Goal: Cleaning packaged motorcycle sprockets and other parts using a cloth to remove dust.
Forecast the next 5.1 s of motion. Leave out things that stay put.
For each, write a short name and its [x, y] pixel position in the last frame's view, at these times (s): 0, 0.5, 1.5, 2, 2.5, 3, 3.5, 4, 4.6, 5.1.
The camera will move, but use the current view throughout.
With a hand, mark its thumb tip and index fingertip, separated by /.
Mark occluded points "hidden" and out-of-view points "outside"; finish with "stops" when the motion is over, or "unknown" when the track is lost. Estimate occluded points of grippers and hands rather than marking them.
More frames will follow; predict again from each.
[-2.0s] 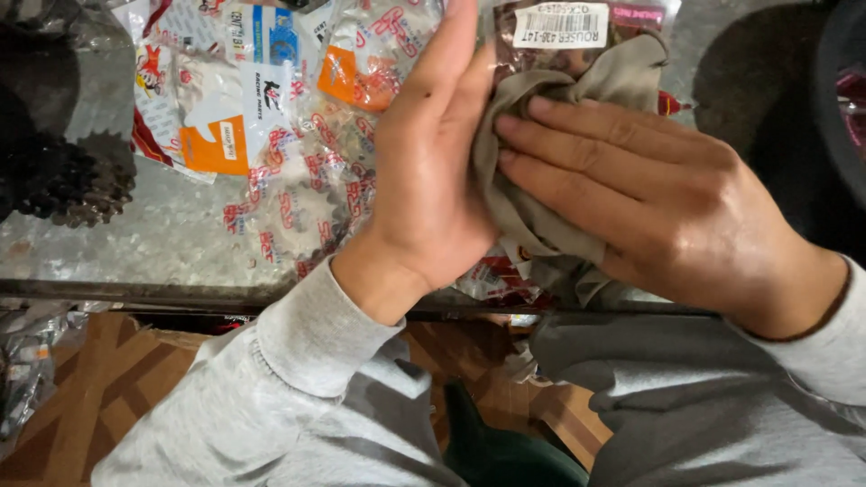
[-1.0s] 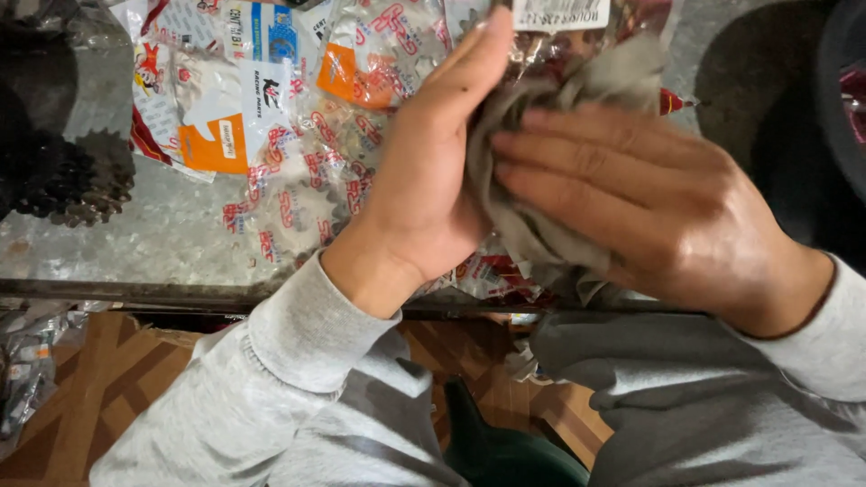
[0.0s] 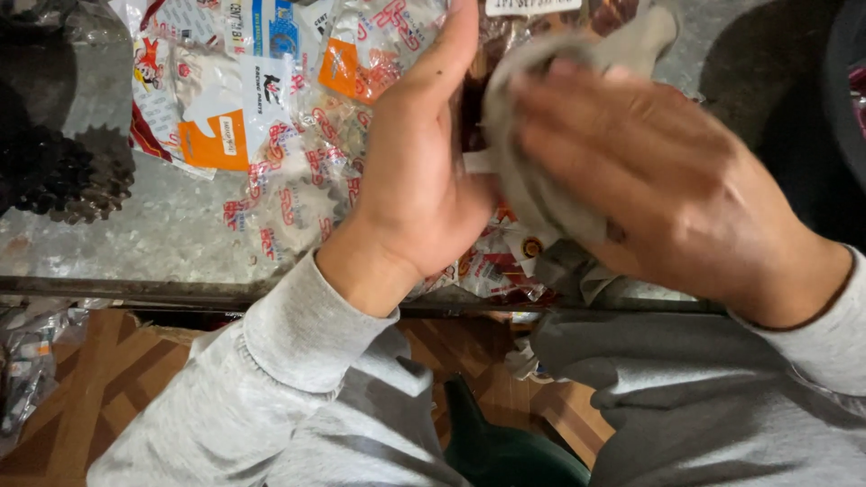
grey-brown cloth: [555, 129] [583, 120] [535, 158] [568, 129] [561, 128] [572, 119] [576, 124] [576, 127] [571, 143] [577, 142]
maroon sprocket packet with barcode label: [521, 34] [518, 93] [477, 45] [505, 158] [594, 26] [512, 188] [506, 171] [510, 186] [514, 186] [580, 38]
left hand: [457, 12]/outside [474, 12]/outside outside [472, 17]/[604, 18] [486, 41]/outside [488, 41]/outside [489, 43]/[559, 1] [530, 82]/[599, 58] [532, 99]/[598, 65] [534, 87]/[591, 88]
right hand: [559, 195]/[519, 124] [590, 175]/[578, 38] [575, 220]/[511, 129] [548, 234]/[538, 60] [562, 202]/[517, 97] [561, 219]/[530, 81] [561, 202]/[520, 95] [562, 227]/[548, 68] [566, 230]/[547, 81] [578, 215]/[528, 135]

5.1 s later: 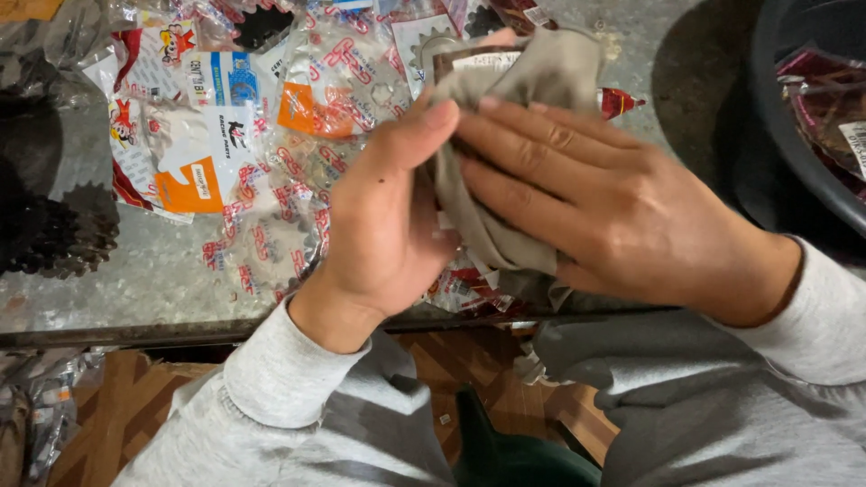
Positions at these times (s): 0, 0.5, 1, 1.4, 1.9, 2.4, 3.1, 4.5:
grey-brown cloth: [507, 156] [495, 163] [496, 150] [491, 162] [497, 207] [515, 223] [523, 232] [497, 259]
maroon sprocket packet with barcode label: [476, 65] [474, 75] [425, 109] [417, 80] [438, 227] [411, 196] [424, 213] [427, 287]
left hand: [436, 116]/[503, 107] [401, 88]/[476, 53] [357, 66]/[451, 38] [334, 60]/[430, 24] [429, 169]/[485, 139] [352, 173]/[427, 137] [386, 197]/[418, 134] [409, 219]/[478, 199]
right hand: [522, 225]/[457, 155] [552, 254]/[452, 200] [531, 224]/[489, 107] [552, 236]/[462, 158] [541, 290]/[465, 161] [572, 303]/[465, 240] [607, 310]/[511, 210] [565, 365]/[449, 238]

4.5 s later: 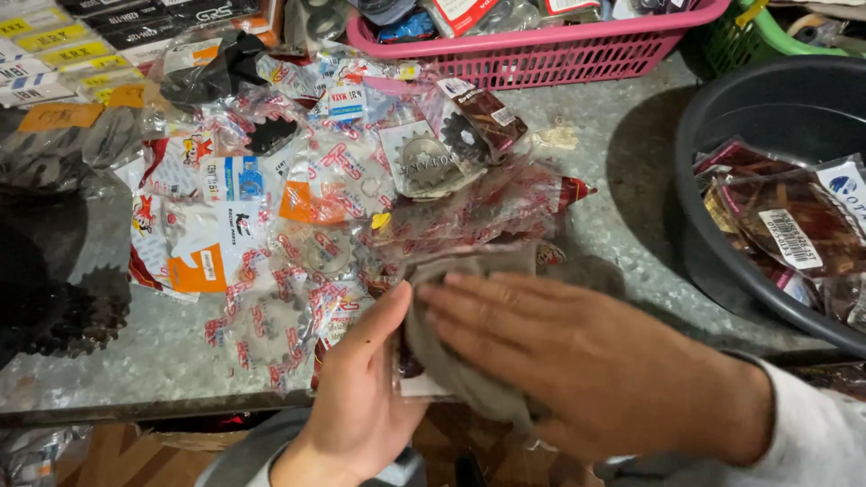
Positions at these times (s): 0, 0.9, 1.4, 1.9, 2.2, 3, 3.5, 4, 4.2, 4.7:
grey-brown cloth: [474, 331] [493, 267] [529, 328] [495, 269] [486, 273] [492, 271] [546, 232] [526, 242] [577, 217] [462, 264]
maroon sprocket packet with barcode label: [417, 354] [379, 263] [571, 230] [762, 197] stops
clear and maroon packet with silver sprocket: [419, 158] [419, 158] [419, 158] [419, 158] [419, 158] [416, 151] [404, 126] [467, 301] [494, 243] [390, 299]
left hand: [399, 297]/[458, 279] [313, 240]/[374, 176] outside [422, 116]/[415, 105] [418, 160]/[364, 153] [420, 139]/[356, 92] [345, 111]/[333, 106] [458, 215]/[440, 217] [434, 218]/[404, 156] [367, 250]/[431, 226]
right hand: [539, 427]/[431, 316] [547, 326]/[481, 235] [532, 335]/[498, 283] [545, 320]/[486, 246] [537, 325]/[476, 250] [550, 324]/[482, 249] [555, 235]/[503, 174] [492, 309]/[491, 230] [540, 253]/[545, 215] [482, 333]/[459, 288]

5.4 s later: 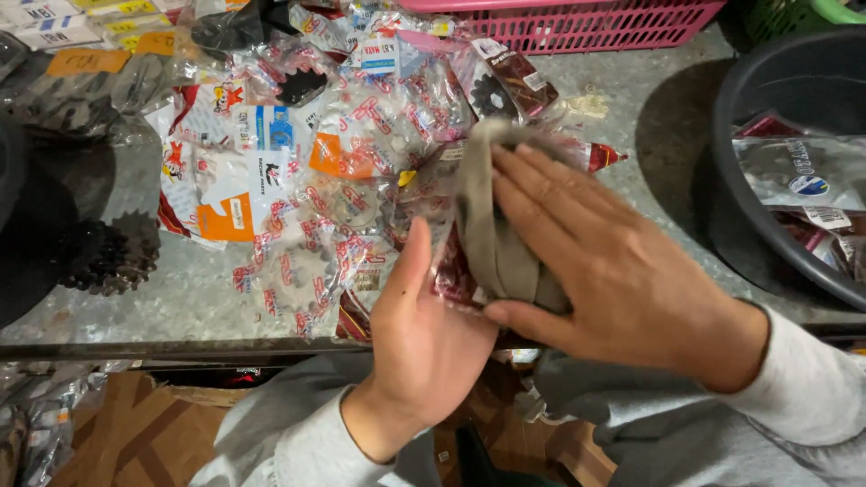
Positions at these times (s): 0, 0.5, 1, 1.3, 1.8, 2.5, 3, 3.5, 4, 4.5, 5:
grey-brown cloth: [507, 223] [490, 261] [514, 205] [490, 253] [510, 242] [499, 264] [494, 269] [508, 260] [520, 286] [517, 263] [510, 278]
clear and maroon packet with silver sprocket: [457, 268] [471, 266] [490, 264] [484, 270] [475, 278] hidden hidden [490, 279] [476, 249] [481, 283] [446, 252]
left hand: [421, 223]/[509, 193] [391, 222]/[475, 219] [397, 213]/[498, 187] [374, 219]/[475, 210] [409, 215]/[504, 195] [406, 220]/[489, 194] [391, 225]/[483, 215] [399, 239]/[501, 225] [403, 252]/[500, 241] [401, 232]/[506, 206] [365, 233]/[467, 215]
right hand: [491, 311]/[491, 170] [509, 373]/[446, 272] [521, 278]/[522, 167] [514, 403]/[442, 314] [503, 314]/[503, 173] [485, 374]/[467, 228] [498, 363]/[464, 268] [518, 311]/[491, 198] [527, 437]/[484, 330] [511, 328]/[523, 203] [505, 422]/[459, 352]

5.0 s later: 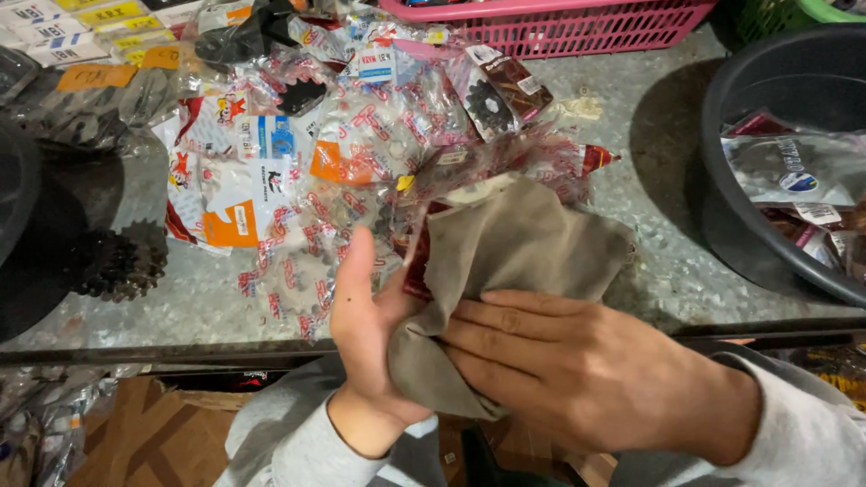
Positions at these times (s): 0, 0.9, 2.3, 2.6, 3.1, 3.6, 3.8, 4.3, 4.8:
grey-brown cloth: [501, 277] [513, 282] [623, 204] [493, 266] [515, 260] [499, 262] [509, 269] [516, 283] [519, 270]
clear and maroon packet with silver sprocket: [425, 250] [457, 244] [543, 182] [440, 196] [454, 238] [456, 253] [457, 259] [463, 263] [469, 266]
left hand: [359, 238]/[457, 218] [393, 237]/[501, 229] [455, 252]/[507, 213] [385, 231]/[473, 202] [400, 237]/[494, 211] [418, 247]/[495, 212] [434, 251]/[504, 231] [456, 259]/[521, 243] [437, 257]/[504, 238]
right hand: [499, 417]/[453, 351] [522, 389]/[448, 317] [598, 225]/[629, 183] [534, 370]/[469, 309] [485, 342]/[500, 204] [516, 383]/[454, 268] [495, 358]/[484, 210] [508, 380]/[467, 254] [500, 364]/[488, 217]

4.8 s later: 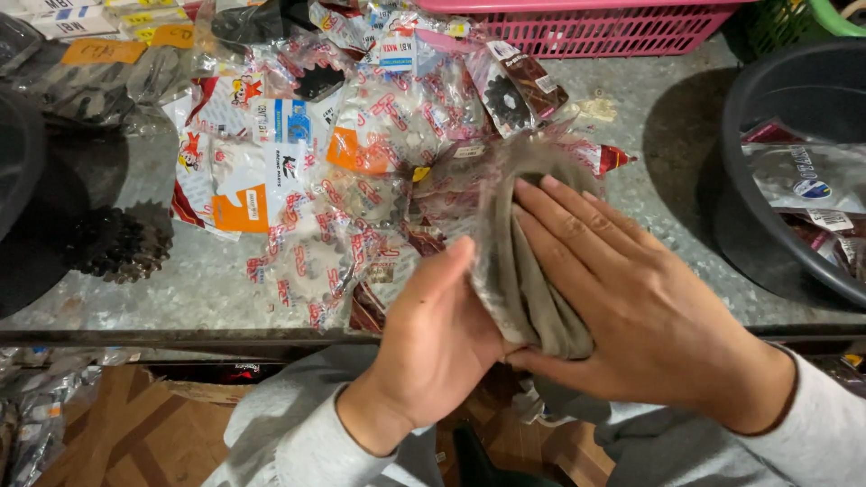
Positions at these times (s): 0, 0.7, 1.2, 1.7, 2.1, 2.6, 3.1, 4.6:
grey-brown cloth: [541, 264] [547, 277] [564, 284] [569, 276] [547, 256] [528, 244] [535, 245] [539, 256]
clear and maroon packet with silver sprocket: [492, 257] [489, 264] [513, 290] [538, 307] hidden hidden hidden [483, 229]
left hand: [463, 245]/[529, 230] [490, 293]/[534, 256] [510, 279]/[544, 250] [522, 308]/[555, 230] [486, 297]/[514, 247] [431, 225]/[509, 200] [433, 232]/[518, 217] [432, 238]/[522, 212]
right hand: [515, 357]/[515, 209] [565, 335]/[518, 225] [588, 370]/[534, 228] [570, 355]/[530, 219] [552, 338]/[512, 278] [554, 347]/[481, 279] [560, 342]/[489, 250] [522, 334]/[509, 198]

